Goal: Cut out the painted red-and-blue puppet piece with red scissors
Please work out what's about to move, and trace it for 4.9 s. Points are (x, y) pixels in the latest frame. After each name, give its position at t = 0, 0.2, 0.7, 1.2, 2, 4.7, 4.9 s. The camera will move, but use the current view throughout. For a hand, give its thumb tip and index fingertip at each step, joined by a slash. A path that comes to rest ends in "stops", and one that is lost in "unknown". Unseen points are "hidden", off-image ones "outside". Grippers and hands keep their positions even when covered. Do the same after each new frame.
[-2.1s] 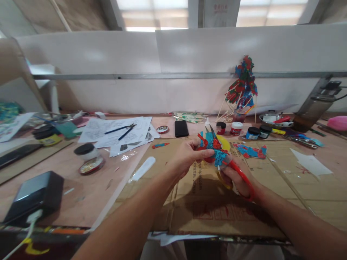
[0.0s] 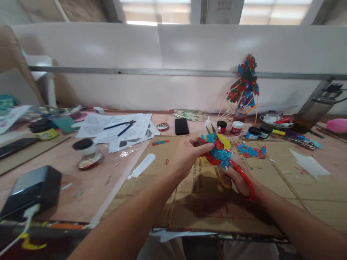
scissors with red and yellow handles: (228, 162) (228, 162) (227, 162) hidden hidden (241, 150) (244, 149)
left hand: (218, 145)/(215, 146) (218, 145)/(214, 145) (218, 146)/(215, 146) (219, 146)/(216, 148) (220, 148)/(217, 148) (211, 145)/(208, 148) (211, 145)/(207, 147)

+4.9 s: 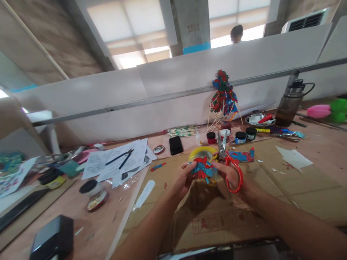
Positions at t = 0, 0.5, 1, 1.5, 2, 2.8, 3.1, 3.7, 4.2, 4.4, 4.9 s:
red-and-blue painted puppet piece: (203, 168) (203, 172) (189, 160) (188, 161) (189, 163) (189, 163) (189, 163) stops
scissors with red and yellow handles: (226, 161) (224, 160) (222, 162) (215, 171) stops
left hand: (199, 162)/(197, 164) (202, 176)/(203, 173) (192, 162)/(191, 158) (190, 161)/(183, 161) (192, 163)/(187, 161) (192, 163)/(187, 162) stops
right hand: (212, 159)/(211, 162) (210, 160)/(208, 157) (212, 164)/(208, 159) (207, 174)/(205, 176) (209, 172)/(203, 171) (209, 173)/(205, 172) (208, 173)/(205, 174) (208, 173)/(209, 179) stops

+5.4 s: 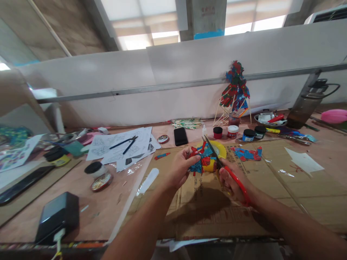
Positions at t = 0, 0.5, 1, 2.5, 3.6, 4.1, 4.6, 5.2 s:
red-and-blue painted puppet piece: (200, 156) (202, 156) (201, 155) (191, 148) (191, 148) (193, 149) (194, 150) (193, 152)
left hand: (204, 157)/(196, 155) (205, 158)/(200, 156) (203, 152)/(197, 150) (198, 149)/(192, 148) (198, 150)/(193, 149) (200, 151)/(195, 151) (201, 152)/(196, 151) (195, 148)/(188, 149)
right hand: (218, 169)/(215, 174) (219, 169)/(212, 170) (219, 168)/(214, 172) (212, 173)/(210, 177) (212, 175)/(212, 179) (212, 175)/(210, 177) (212, 173)/(211, 176) (209, 174)/(212, 177)

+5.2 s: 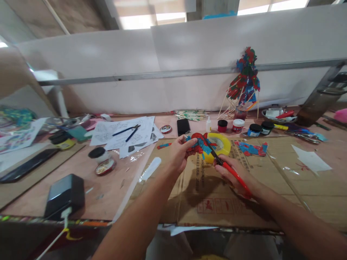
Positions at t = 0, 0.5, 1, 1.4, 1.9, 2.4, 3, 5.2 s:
red-and-blue painted puppet piece: (197, 144) (207, 148) (206, 150) (205, 150) (203, 151) (207, 152) (213, 155) (219, 153)
left hand: (200, 140)/(192, 140) (208, 149)/(204, 143) (208, 149)/(204, 145) (207, 147)/(203, 147) (207, 148)/(202, 145) (211, 150)/(200, 151) (213, 147)/(206, 151) (213, 147)/(207, 152)

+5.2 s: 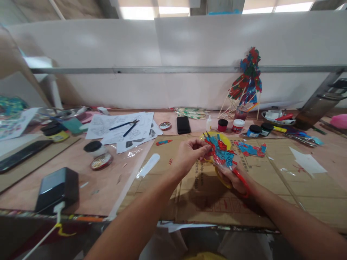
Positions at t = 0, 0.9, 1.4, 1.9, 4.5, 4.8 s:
red-and-blue painted puppet piece: (220, 152) (221, 150) (221, 149) (222, 149) (186, 135) (188, 136)
scissors with red and yellow handles: (225, 165) (225, 164) (224, 164) (224, 165) (221, 187) (221, 187)
left hand: (215, 146)/(208, 150) (213, 144)/(205, 145) (213, 144)/(206, 147) (214, 145)/(207, 147) (187, 131)/(182, 129) (188, 132)/(184, 129)
right hand: (216, 167)/(219, 174) (217, 169)/(222, 176) (215, 167)/(215, 172) (216, 166)/(215, 171) (212, 171)/(211, 171) (199, 170)/(201, 170)

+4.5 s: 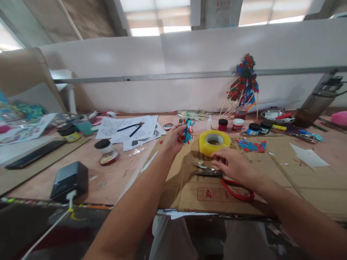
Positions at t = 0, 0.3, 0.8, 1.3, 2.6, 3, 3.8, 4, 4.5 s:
red-and-blue painted puppet piece: (188, 131) (189, 132) (190, 133) (191, 133) (190, 133) (189, 132) (191, 134) (191, 135) (201, 148)
left hand: (188, 127)/(184, 125) (189, 127)/(185, 125) (191, 127)/(187, 126) (193, 129)/(189, 126) (190, 128)/(187, 126) (190, 128)/(187, 126) (191, 129)/(188, 127) (193, 130)/(189, 128) (207, 145)/(205, 135)
right hand: (212, 164)/(211, 164) (200, 165)/(203, 165) (205, 157)/(206, 161) unknown

